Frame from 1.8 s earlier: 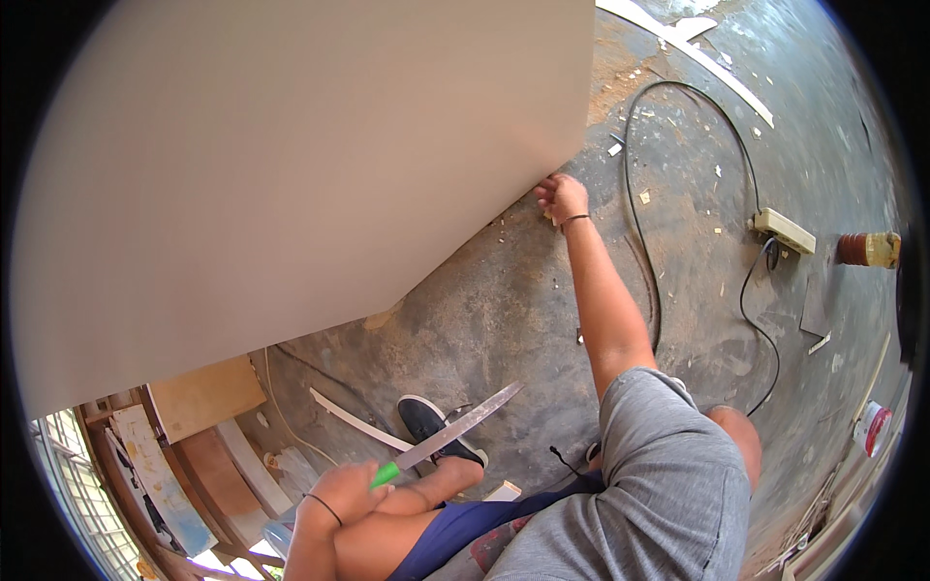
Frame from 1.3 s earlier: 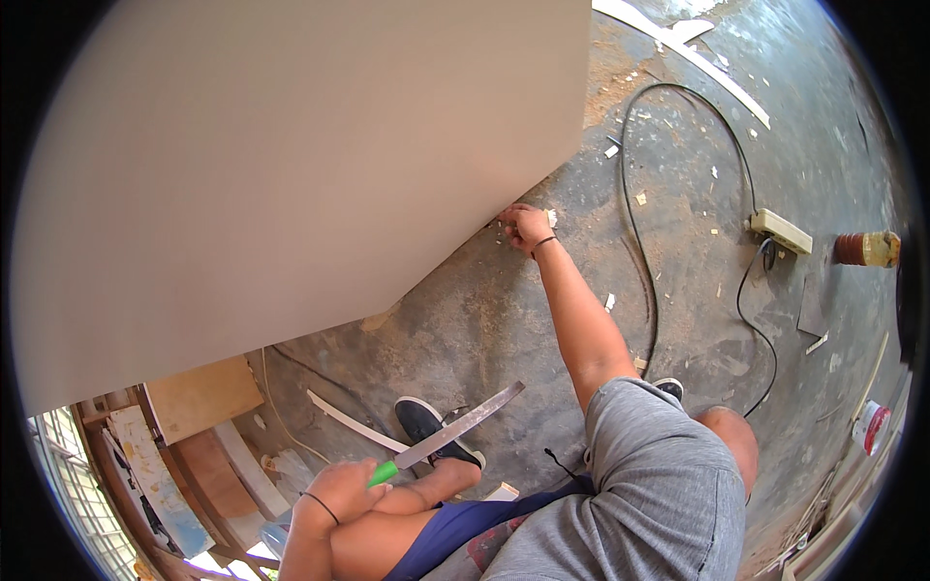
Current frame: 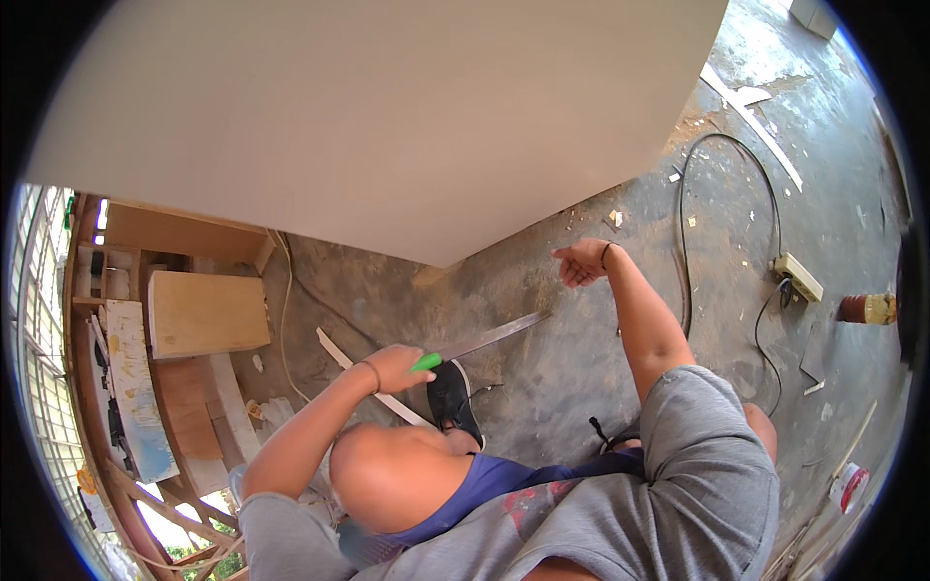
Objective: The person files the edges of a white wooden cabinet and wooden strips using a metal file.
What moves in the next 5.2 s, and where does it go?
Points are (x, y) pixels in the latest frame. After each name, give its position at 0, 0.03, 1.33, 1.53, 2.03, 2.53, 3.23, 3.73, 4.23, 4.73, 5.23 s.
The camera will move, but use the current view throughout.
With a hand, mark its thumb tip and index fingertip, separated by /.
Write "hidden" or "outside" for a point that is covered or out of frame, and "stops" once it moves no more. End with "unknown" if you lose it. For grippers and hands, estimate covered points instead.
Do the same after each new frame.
metal file with green handle: (474, 343) (478, 338) (579, 322) (566, 328) (589, 304) (576, 301) (572, 340) (584, 258) (552, 259) (533, 278) (514, 287)
left hand: (435, 377)/(418, 366) (440, 375)/(423, 364) (459, 253)/(465, 259) (462, 256)/(467, 261) (287, 239)/(314, 197) (280, 223)/(290, 190) (96, 172)/(107, 133) (108, 145)/(106, 121) (81, 163)/(98, 108) (86, 155)/(96, 100) (89, 151)/(102, 119)
right hand: (553, 253)/(563, 275) (552, 261)/(563, 285) (590, 299)/(584, 302) (582, 308)/(570, 311) (599, 287)/(588, 295) (594, 287)/(585, 288) (595, 312)/(580, 317) (590, 246)/(582, 256) (561, 243)/(557, 253) (538, 265)/(535, 273) (520, 277)/(517, 283)

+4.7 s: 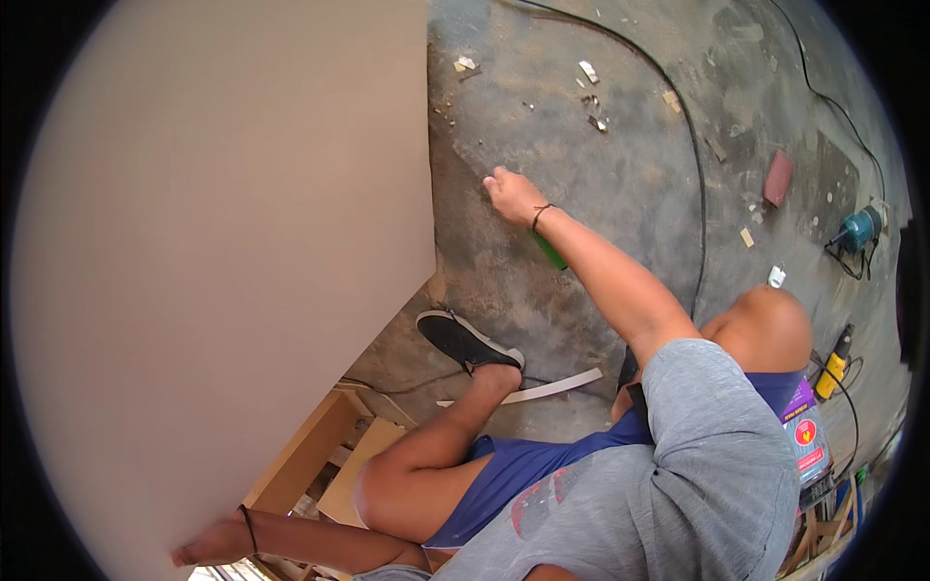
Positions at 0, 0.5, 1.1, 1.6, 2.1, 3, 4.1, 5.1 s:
metal file with green handle: (496, 186) (493, 212) (488, 232) (481, 243) (490, 248) (501, 243) (489, 249) (480, 248)
left hand: (173, 563)/(148, 529) (174, 554)/(162, 529) (171, 549)/(141, 528) (171, 555)/(142, 520) (172, 552)/(141, 523) (163, 543)/(134, 511) (173, 558)/(141, 529) (503, 335)/(486, 310)
right hand: (483, 175)/(493, 181) (485, 202)/(493, 205) (480, 221)/(488, 225) (474, 234)/(485, 238) (482, 242)/(491, 244) (494, 240)/(503, 241) (482, 243)/(489, 245) (476, 244)/(481, 252)

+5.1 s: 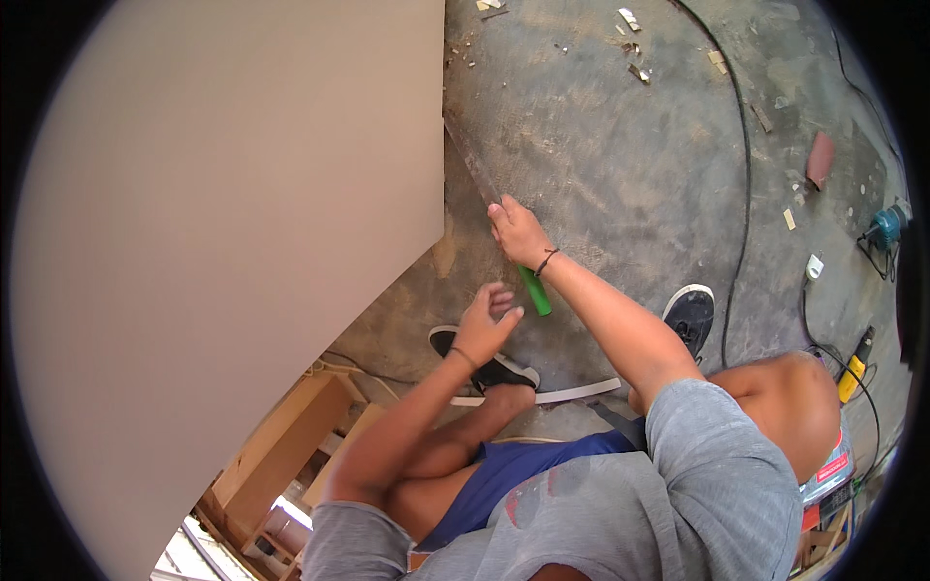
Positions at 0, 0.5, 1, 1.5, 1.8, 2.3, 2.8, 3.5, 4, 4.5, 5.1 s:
metal file with green handle: (497, 212) (493, 194) (498, 193) (478, 205) (472, 192) (505, 203) (498, 193) (501, 210) (502, 211) (479, 214) (498, 221)
left hand: (521, 313)/(500, 285) (535, 257)/(523, 264) (543, 269)/(532, 275) (509, 269)/(500, 273) (495, 260)/(488, 264) (562, 264)/(549, 271) (550, 264)/(542, 274) (550, 268)/(536, 271) (552, 259)/(547, 265) (510, 276)/(506, 279) (543, 273)/(534, 278)
right hand: (493, 207)/(498, 217) (489, 193)/(491, 199) (489, 189)/(500, 193) (470, 189)/(482, 189) (463, 180)/(474, 182) (494, 188)/(503, 189) (486, 190)/(499, 192) (489, 187)/(497, 183) (491, 202)/(506, 206) (470, 211)/(480, 211) (488, 213)/(499, 214)

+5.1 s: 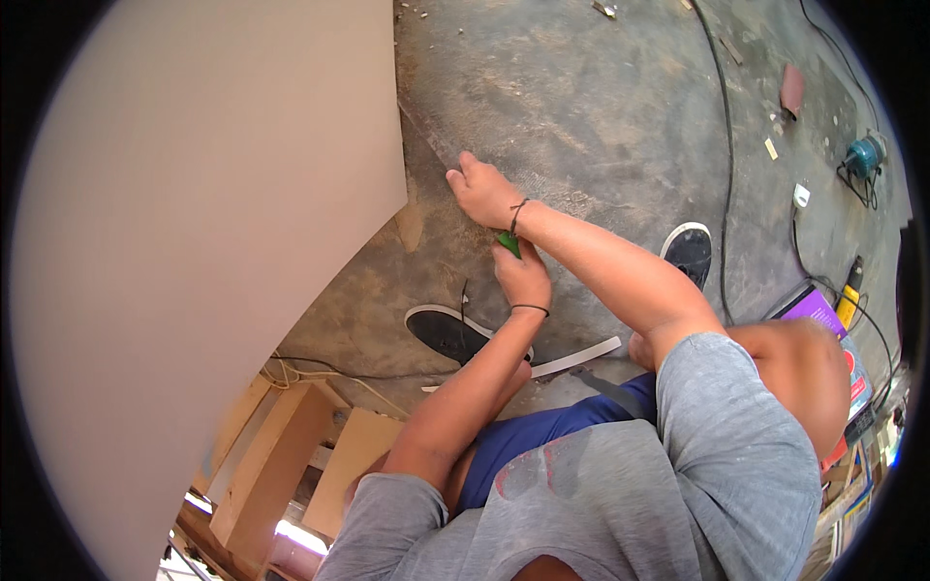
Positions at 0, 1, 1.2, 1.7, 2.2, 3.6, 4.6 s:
metal file with green handle: (464, 182) (458, 181) (455, 181) (446, 186) (455, 192) (584, 106) (386, 246)
left hand: (521, 232)/(511, 240) (516, 234)/(515, 245) (509, 243)/(499, 250) (493, 249)/(485, 256) (507, 251)/(496, 263) (432, 237)/(399, 216) (406, 228)/(381, 208)
right hand: (452, 172)/(464, 173) (448, 178)/(459, 173) (447, 184)/(459, 180) (437, 178)/(447, 180) (443, 189)/(456, 189) (585, 115)/(571, 105) (388, 264)/(400, 250)

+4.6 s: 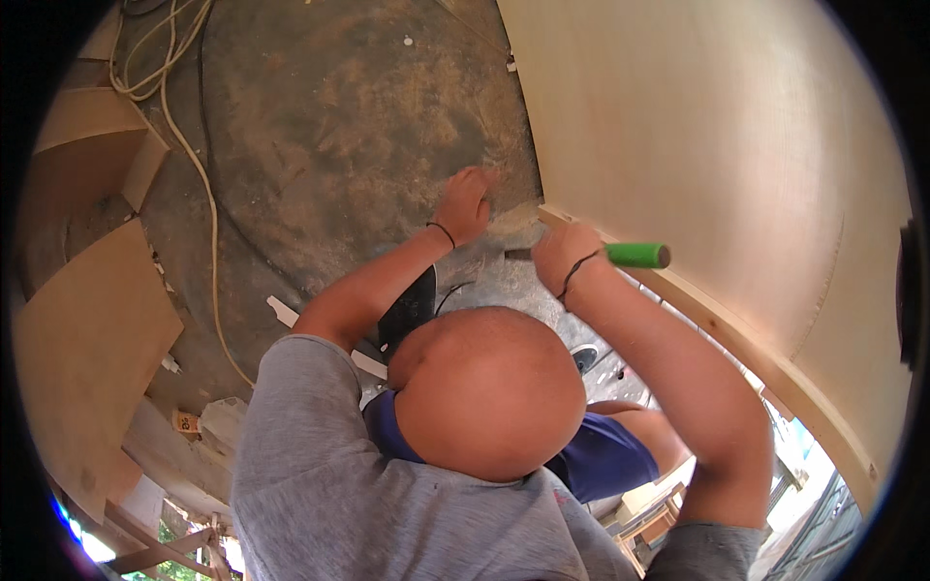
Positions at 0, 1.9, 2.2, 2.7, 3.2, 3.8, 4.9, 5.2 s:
metal file with green handle: (570, 254) (599, 229) (595, 219) (571, 280) (604, 286) (591, 250) (580, 232) (580, 235)
left hand: (481, 204)/(494, 175) (545, 236)/(543, 203) (541, 230)/(541, 202) (511, 247)/(523, 192) (495, 243)/(520, 188) (503, 241)/(506, 175) (529, 226)/(536, 189) (531, 225)/(538, 189)
right hand: (551, 256)/(554, 257) (590, 241)/(593, 242) (579, 231)/(584, 231) (561, 287)/(561, 276) (619, 307)/(610, 284) (598, 263)/(603, 250) (587, 248)/(594, 236) (588, 250)/(594, 239)

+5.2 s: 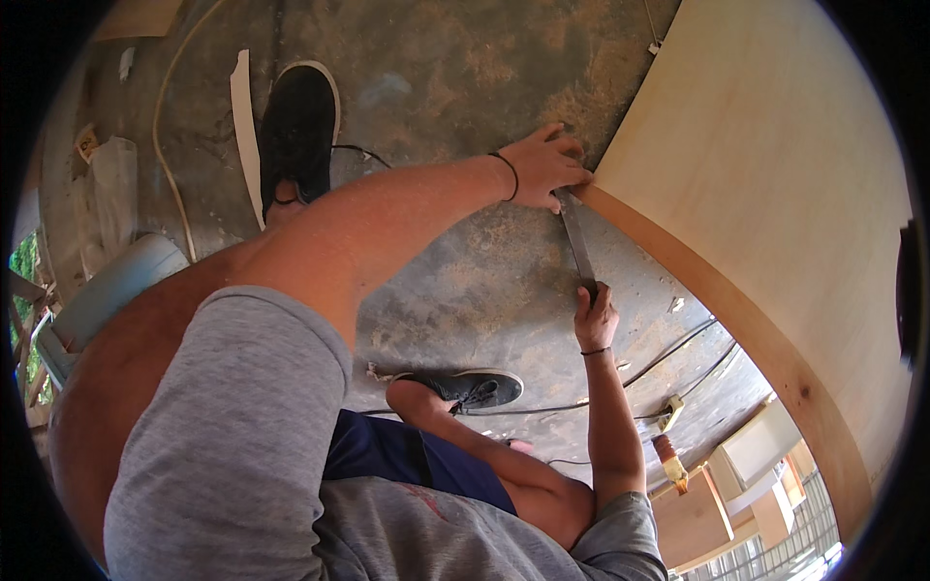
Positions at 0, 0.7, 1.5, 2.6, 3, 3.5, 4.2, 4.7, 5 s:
metal file with green handle: (584, 269) (587, 268) (578, 257) (596, 267) (608, 262) (601, 273) stops
left hand: (555, 208)/(591, 179) (555, 205)/(587, 180) (536, 189)/(543, 149) (530, 177)/(529, 118) (528, 166)/(537, 114) (526, 141)/(539, 94) (518, 120)/(531, 79) (516, 125)/(533, 85) (525, 118)/(536, 76)
right hand: (582, 289)/(594, 284) (585, 286)/(597, 282) (584, 286)/(597, 282) (593, 282)/(601, 279) (603, 272)/(610, 266) (595, 280)/(600, 275) (592, 273)/(597, 269) (594, 277)/(601, 273) (586, 274)/(591, 271)

